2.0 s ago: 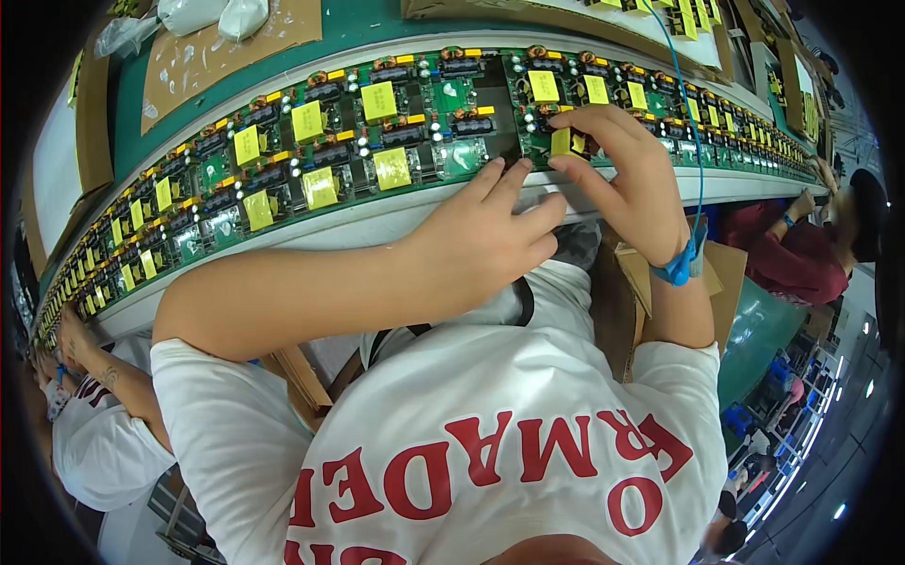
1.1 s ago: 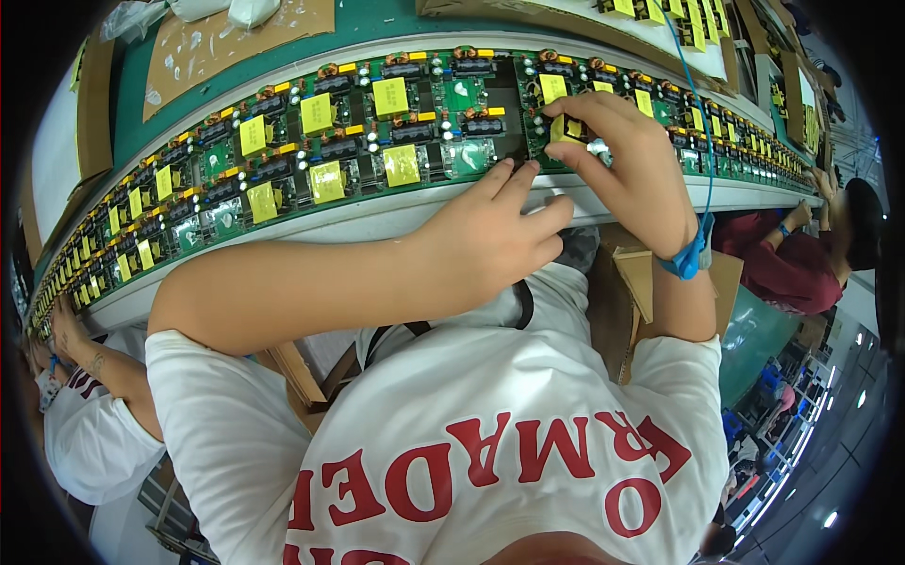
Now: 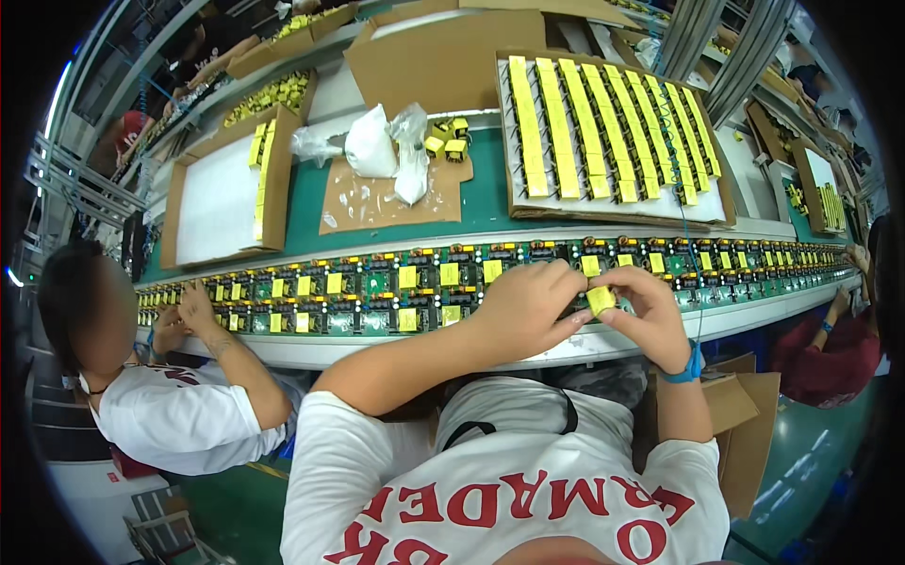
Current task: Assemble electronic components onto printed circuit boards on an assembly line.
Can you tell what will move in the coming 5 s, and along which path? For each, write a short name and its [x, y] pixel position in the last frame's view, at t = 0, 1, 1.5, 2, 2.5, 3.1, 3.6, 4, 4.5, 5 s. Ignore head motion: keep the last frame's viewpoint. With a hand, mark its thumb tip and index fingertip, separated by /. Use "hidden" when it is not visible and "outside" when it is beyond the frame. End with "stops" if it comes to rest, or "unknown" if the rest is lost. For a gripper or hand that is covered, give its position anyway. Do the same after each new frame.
yellow transformer: [600, 299] [449, 172] stops
yellow transformer: [687, 195] [640, 261] [605, 303] [597, 344] [608, 308] [601, 305] [599, 304] [593, 303] stops
left hand: [583, 311]/[578, 295] [468, 178]/[455, 157] [556, 293]/[564, 268] [555, 349]/[540, 343] [562, 477]/[586, 495] [553, 493]/[551, 501] [551, 478]/[542, 477] [529, 329]/[528, 319] [566, 381]/[577, 342] [561, 330]/[570, 306]
right hand: [604, 309]/[600, 274] [577, 172]/[578, 159] [583, 324]/[583, 286] [600, 350]/[593, 319] [611, 319]/[605, 293] [609, 315]/[601, 291] [608, 316]/[597, 288] [606, 309]/[590, 286] [600, 312]/[590, 293] [600, 319]/[586, 299]

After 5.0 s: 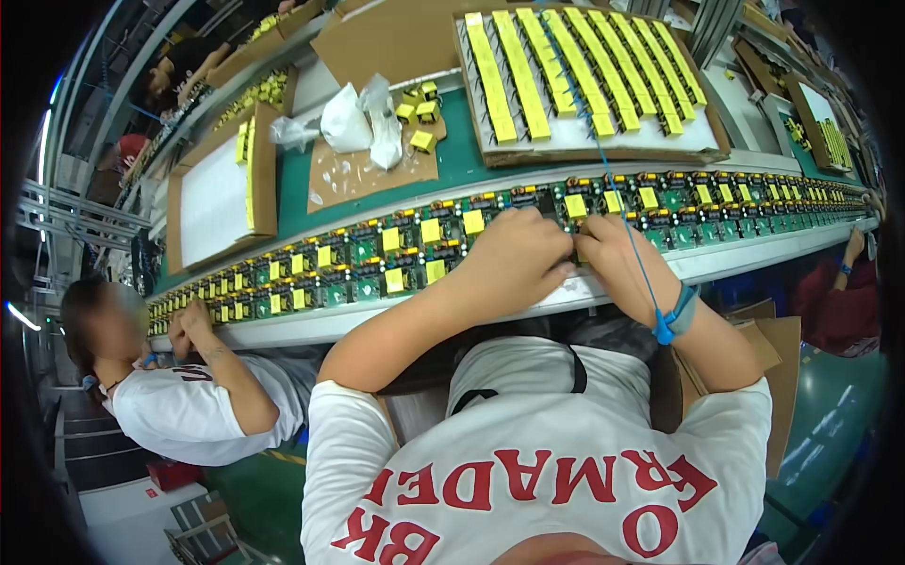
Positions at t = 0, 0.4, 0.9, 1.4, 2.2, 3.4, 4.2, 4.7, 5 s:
left hand: [556, 276]/[562, 250] [576, 260]/[581, 228] [572, 261]/[587, 244] [566, 261]/[578, 246] [559, 259]/[576, 248] [557, 259]/[575, 233] [562, 250]/[572, 231] [573, 257]/[582, 237] [577, 250]/[580, 235]
right hand: [597, 261]/[579, 241] [595, 270]/[594, 235] [591, 305]/[597, 274] [588, 313]/[591, 280] [587, 312]/[591, 276] [583, 308]/[586, 269] [767, 199]/[758, 190] [766, 202]/[757, 195] [767, 204]/[758, 198]

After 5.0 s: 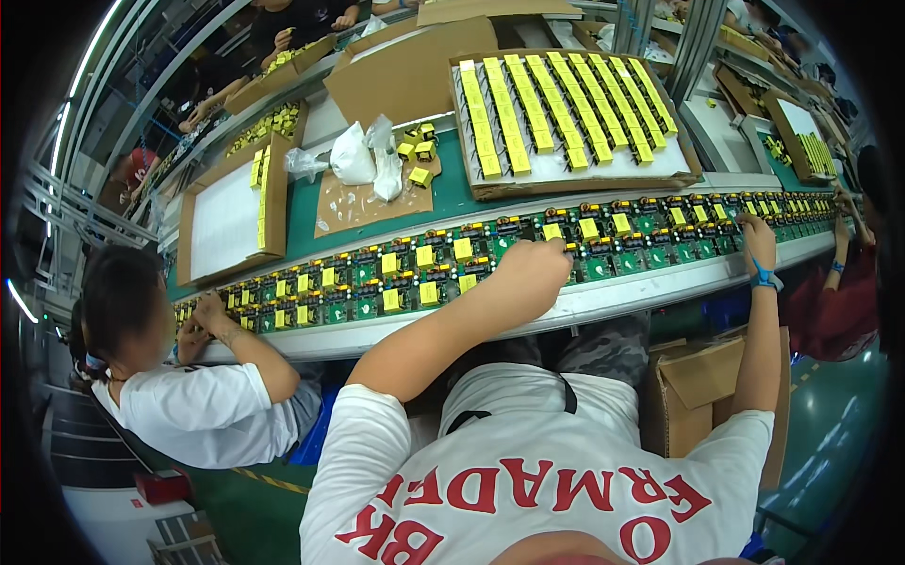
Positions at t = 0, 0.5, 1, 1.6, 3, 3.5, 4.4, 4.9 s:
yellow transformer: [566, 277] [567, 275] [558, 274] [562, 275] [551, 278] [545, 277] [558, 279] [562, 275]
left hand: [559, 276]/[562, 263] [562, 286]/[570, 272] [552, 281]/[558, 267] [555, 279]/[562, 263] [537, 288]/[550, 275] [535, 284]/[544, 270] [537, 288]/[557, 282] [538, 276]/[559, 277]
right hand: [749, 224]/[741, 219] [751, 233]/[744, 229] [743, 238]/[736, 224] [743, 238]/[737, 225] [576, 329]/[573, 291] [578, 331]/[574, 293] [551, 296]/[562, 266] [555, 278]/[565, 261]

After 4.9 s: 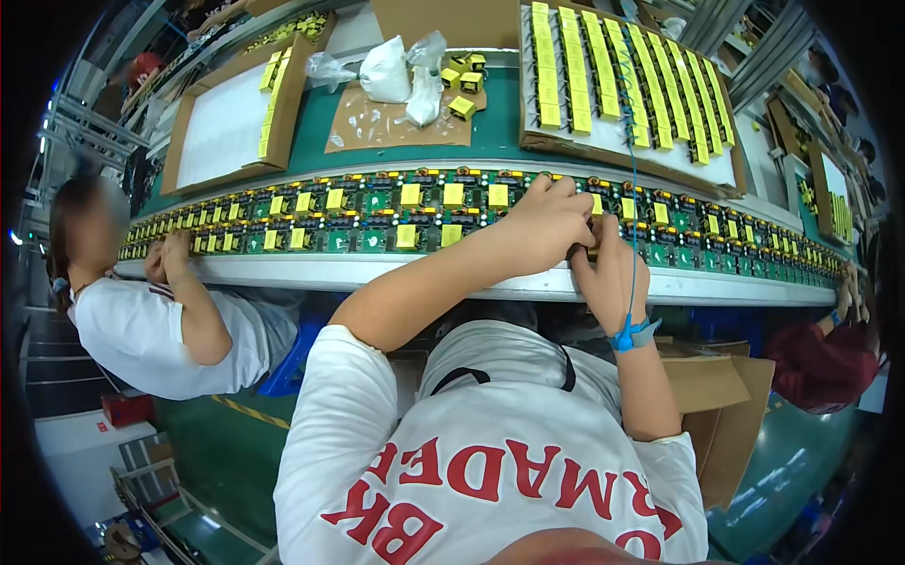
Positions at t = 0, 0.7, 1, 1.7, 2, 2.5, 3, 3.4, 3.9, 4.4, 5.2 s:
yellow transformer: [602, 246] [599, 243] [594, 251] hidden hidden hidden [583, 245] stops
green circuit board panel: [639, 233] [644, 227] [640, 232] [640, 232] [635, 229] [633, 228] [599, 225] [633, 229] stops
left hand: [565, 242]/[586, 248] [555, 224]/[586, 238] [552, 227]/[583, 246] [545, 227]/[568, 238] [540, 226]/[559, 235] [535, 223]/[554, 228] [527, 229]/[563, 230] [533, 229]/[564, 232] [540, 235]/[565, 234] [549, 240]/[574, 240] [558, 246]/[572, 240]
right hand: [581, 248]/[596, 234] [581, 248]/[598, 232] [579, 246]/[595, 233] [574, 238]/[584, 224] [563, 237]/[575, 217] [567, 232]/[570, 221] [707, 197]/[703, 175] [765, 259]/[769, 241] [757, 255]/[761, 238] [764, 196]/[765, 172] [744, 151]/[737, 128]

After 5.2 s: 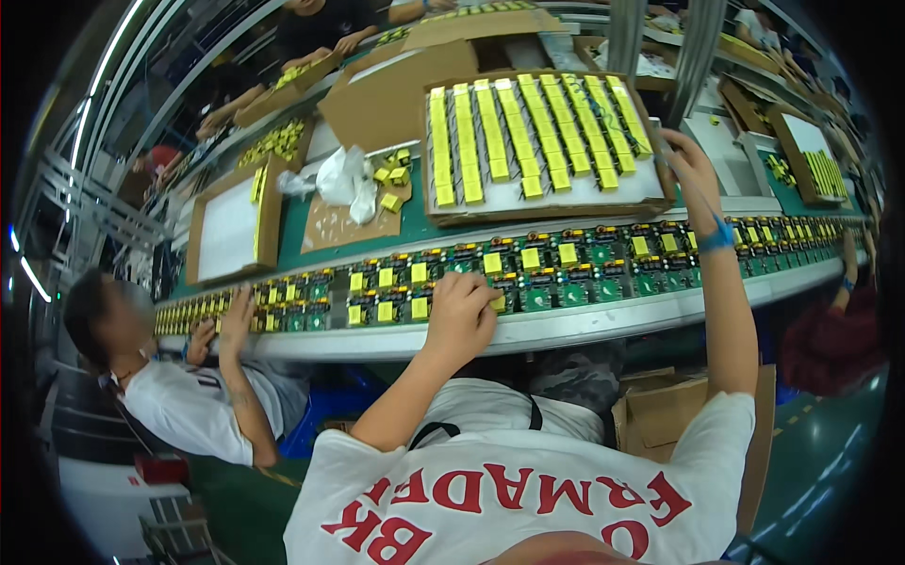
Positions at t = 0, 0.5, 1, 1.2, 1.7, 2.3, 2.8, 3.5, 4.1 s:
yellow transformer: [532, 186] [532, 186] [532, 186] [532, 186] [532, 186] [532, 186] [539, 183] [543, 186] [499, 316]
left hand: [484, 305]/[494, 297] [507, 320]/[511, 297] [535, 426]/[572, 373] [559, 422]/[612, 369] [513, 280]/[556, 227] [412, 228]/[418, 215] [464, 200]/[472, 186] [486, 323]/[504, 304] [492, 334]/[489, 323]
right hand: [665, 155]/[655, 134] [503, 375]/[486, 330] [500, 392]/[489, 312] [468, 445]/[435, 369] [549, 314]/[554, 255] [582, 281]/[583, 264] [532, 187]/[524, 165] [548, 190]/[541, 167] [505, 336]/[497, 305]

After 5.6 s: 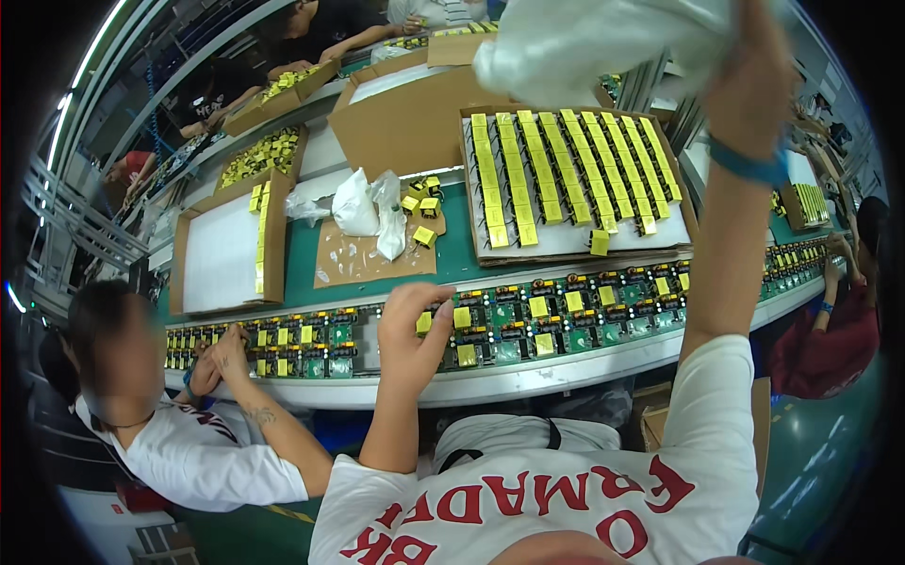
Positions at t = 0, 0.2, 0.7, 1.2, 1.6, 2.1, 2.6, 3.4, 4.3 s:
white cloth: [601, 40] [716, 281] [713, 415] [705, 393] [727, 366] [714, 372] [732, 349] [754, 418] [716, 399]
left hand: [457, 309]/[449, 289] [606, 320]/[558, 212] [676, 501]/[693, 485] [690, 426]/[695, 404] [680, 435]/[689, 413] [702, 422]/[708, 397] [710, 431]/[720, 408] [725, 427]/[740, 354] [711, 385]/[711, 380]

